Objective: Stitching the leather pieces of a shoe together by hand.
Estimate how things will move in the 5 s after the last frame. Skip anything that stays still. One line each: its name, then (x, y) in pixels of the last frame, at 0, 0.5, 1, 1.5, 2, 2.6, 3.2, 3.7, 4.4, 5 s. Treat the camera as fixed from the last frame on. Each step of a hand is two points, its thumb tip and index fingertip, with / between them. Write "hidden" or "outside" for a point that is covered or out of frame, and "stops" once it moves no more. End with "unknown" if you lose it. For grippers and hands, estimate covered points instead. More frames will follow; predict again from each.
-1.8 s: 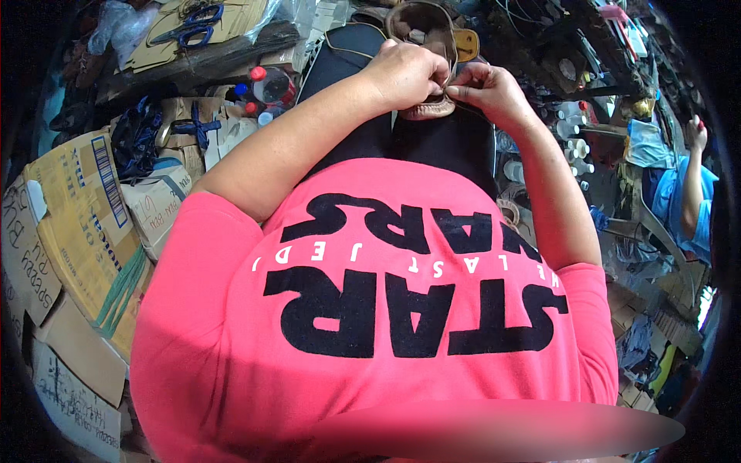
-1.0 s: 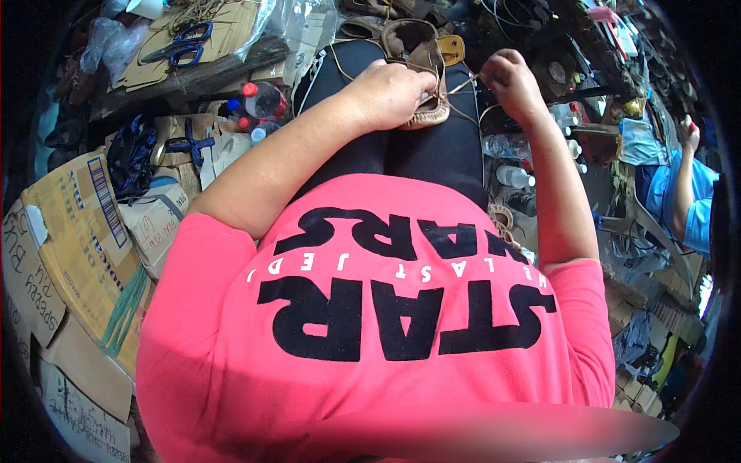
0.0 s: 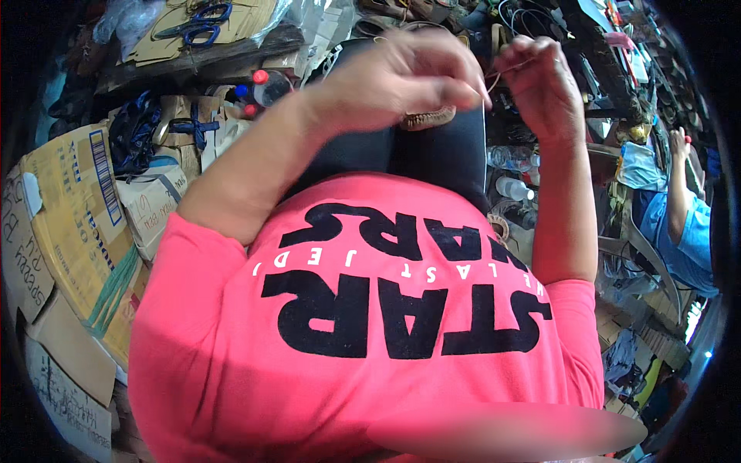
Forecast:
brown leather moccasin shoe: (428, 116) (428, 116) (431, 102) (429, 98) (425, 100) (422, 96) (425, 97) (426, 98) (422, 98) (421, 72)
tan stitching thread: (493, 81) (455, 101) (466, 104) (457, 107) (414, 103) (462, 108) (456, 112) (456, 112) (414, 96) (451, 90)
metal sewing needle: hidden (583, 187) (463, 95) (458, 104) (466, 102) (477, 100) (457, 111) (457, 105) hidden hidden
left hand: (475, 100)/(468, 104) (199, 106)/(195, 100) (443, 98)/(443, 84) (442, 102)/(449, 99) (432, 102)/(443, 96) (444, 97)/(444, 96) (446, 99)/(445, 96) (445, 99)/(446, 96) (435, 102)/(448, 93) (351, 27)/(341, 51)
right hand: (558, 51)/(532, 44) (582, 191)/(585, 189) (477, 98)/(469, 91) (469, 112)/(462, 103) (470, 110)/(456, 107) (496, 109)/(488, 101) (467, 113)/(460, 112) (467, 112)/(461, 105) (459, 106)/(447, 101) (559, 125)/(547, 119)

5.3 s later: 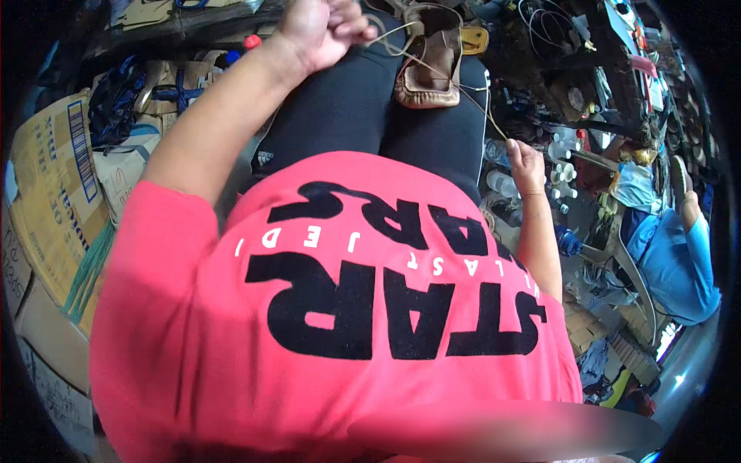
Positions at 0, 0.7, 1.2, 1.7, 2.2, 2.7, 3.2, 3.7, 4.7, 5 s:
brown leather moccasin shoe: (431, 58) (431, 70) (427, 94) (430, 98) (432, 94) (431, 90) (428, 88) (434, 70) stops
tan stitching thread: (459, 87) (481, 102) (458, 103) (462, 122) (468, 120) (465, 117) (463, 116) (425, 93) (442, 100) (442, 99)
metal sewing needle: hidden hidden hidden (462, 121) (467, 111) (464, 105) (461, 105) (454, 106) stops
left hand: outside/(332, 5) (468, 65)/(447, 41) (456, 90)/(450, 80) (463, 99)/(462, 85) (457, 93)/(458, 84) (449, 94)/(457, 93) (445, 98)/(456, 97) (410, 40)/(443, 40) (414, 93)/(424, 91) (418, 92)/(431, 91)
right hand: (507, 140)/(509, 150) (535, 154)/(511, 144) (465, 103)/(471, 105) (467, 138)/(484, 145) (482, 134)/(477, 119) (485, 123)/(475, 111) (477, 120)/(469, 108) (467, 124)/(461, 110) (474, 114)/(459, 105) (473, 117)/(458, 102)

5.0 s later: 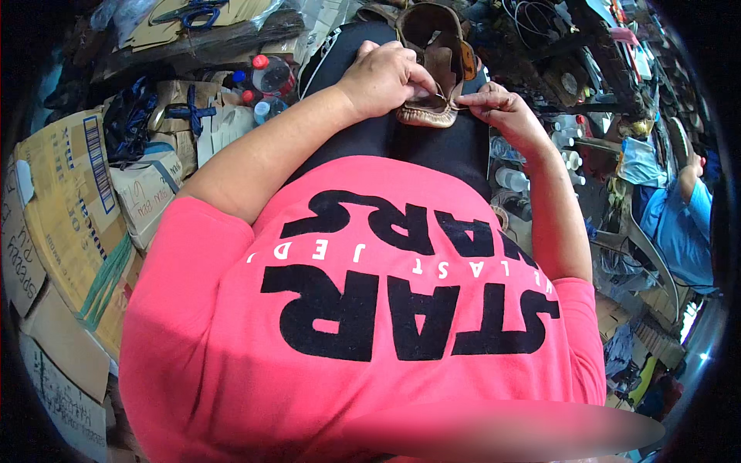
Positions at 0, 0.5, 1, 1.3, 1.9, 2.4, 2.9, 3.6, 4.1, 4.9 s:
tan stitching thread: (442, 97) (446, 99) (450, 104) (453, 104) (471, 105) (452, 105) (452, 95) (463, 100) (454, 109) (462, 103)
left hand: (419, 92)/(431, 90) (410, 96)/(425, 92) (439, 103)/(437, 93) (428, 97)/(426, 91) (436, 96)/(436, 93) (433, 94)/(432, 91) (339, 70)/(333, 70) (430, 122)/(420, 111) (421, 131)/(412, 118) (437, 91)/(446, 67)
right hand: (474, 112)/(458, 98) (468, 115)/(459, 96) (456, 105)/(455, 98) (462, 105)/(468, 106) (507, 112)/(509, 112) (471, 104)/(466, 101) (527, 99)/(524, 100) (485, 97)/(486, 91) (519, 61)/(503, 73) (472, 93)/(467, 86)

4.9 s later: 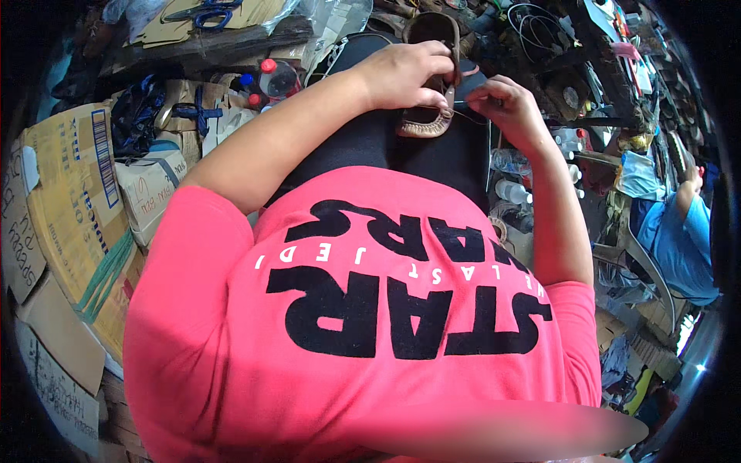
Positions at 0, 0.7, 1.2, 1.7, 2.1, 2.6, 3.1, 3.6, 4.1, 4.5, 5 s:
brown leather moccasin shoe: (433, 83) (431, 102) (432, 101) (435, 74) (435, 74) (435, 74) (437, 93) (438, 92) (436, 91) (437, 93) (436, 74)
tan stitching thread: (465, 116) (415, 110) (412, 103) (465, 107) (462, 112) (466, 112) (462, 115) (475, 121) (471, 120) (471, 115) (431, 82)
metal sewing needle: (460, 101) (457, 108) hidden hidden hidden hidden hidden (477, 107) (465, 107) (465, 104) (459, 105)
left hand: (442, 103)/(451, 79) (443, 106)/(453, 105) (439, 106)/(451, 100) (374, 123)/(375, 111) (382, 16)/(365, 46) (412, 46)/(400, 39) (455, 98)/(459, 84) (455, 95)/(462, 88) (452, 95)/(462, 91) (452, 100)/(461, 93) (401, 33)/(406, 47)
right hand: (476, 106)/(471, 98) (469, 122)/(464, 112) (470, 120)/(459, 114) (602, 148)/(593, 140) (501, 149)/(510, 161) (554, 137)/(558, 123) (472, 124)/(481, 123) (493, 128)/(487, 118) (482, 121)/(473, 107) (480, 112)/(474, 104) (473, 120)/(467, 108)

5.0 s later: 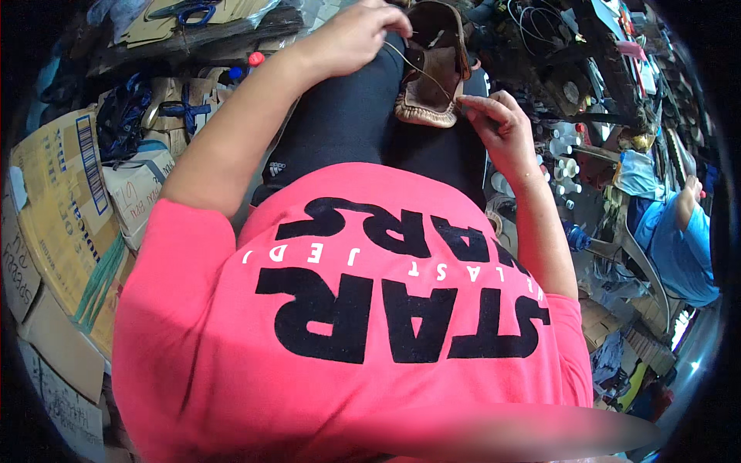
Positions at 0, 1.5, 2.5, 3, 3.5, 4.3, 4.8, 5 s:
brown leather moccasin shoe: (432, 67) (437, 65) (438, 49) (434, 57) (430, 59) stops
tan stitching thread: (426, 75) (346, 49) (353, 48) (461, 110) (467, 95) (476, 72) (461, 101) (456, 97)
metal sewing needle: (455, 100) (451, 99) hidden hidden hidden hidden hidden (510, 133)
left hand: (395, 24)/(400, 39) (423, 89)/(435, 88) (434, 99)/(436, 88) (423, 92)/(426, 89) (422, 98)/(426, 95) (450, 95)/(448, 93) (191, 82)/(184, 83) (341, 69)/(343, 41)
right hand: (470, 115)/(464, 103) (474, 114)/(458, 98) (450, 105)/(455, 102) (472, 123)/(477, 122) (501, 87)/(504, 77) (542, 55)/(522, 48) (583, 188)/(583, 186) (525, 144)/(523, 134)

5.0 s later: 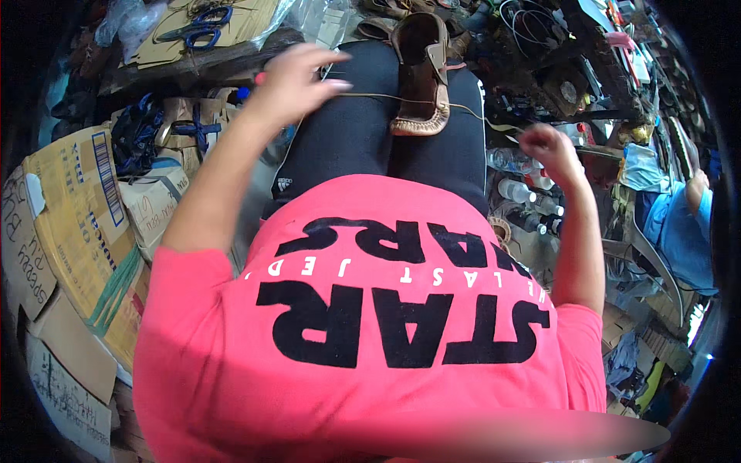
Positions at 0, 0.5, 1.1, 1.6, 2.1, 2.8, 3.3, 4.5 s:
brown leather moccasin shoe: (421, 75) (427, 104) (432, 87) (429, 94) (418, 73) (418, 73) (423, 78) (426, 101)
tan stitching thread: (456, 106) (456, 112) (415, 112) (442, 92) (450, 101) (464, 110) (386, 67) (464, 127)
metal sewing needle: (512, 139) (456, 109) hidden hidden hidden hidden hidden (459, 117)
left hand: (342, 86)/(342, 59) (444, 109)/(442, 100) (426, 110)/(441, 106) (433, 85)/(446, 56) (342, 31)/(355, 44) (399, 86)/(400, 68) (416, 146)/(420, 126) (439, 102)/(449, 94)
right hand: (527, 148)/(525, 138) (466, 112)/(461, 107) (462, 121)/(458, 119) (457, 114)/(451, 102) (558, 129)/(547, 118) (547, 154)/(530, 145) (461, 115)/(472, 117) (483, 137)/(470, 119)

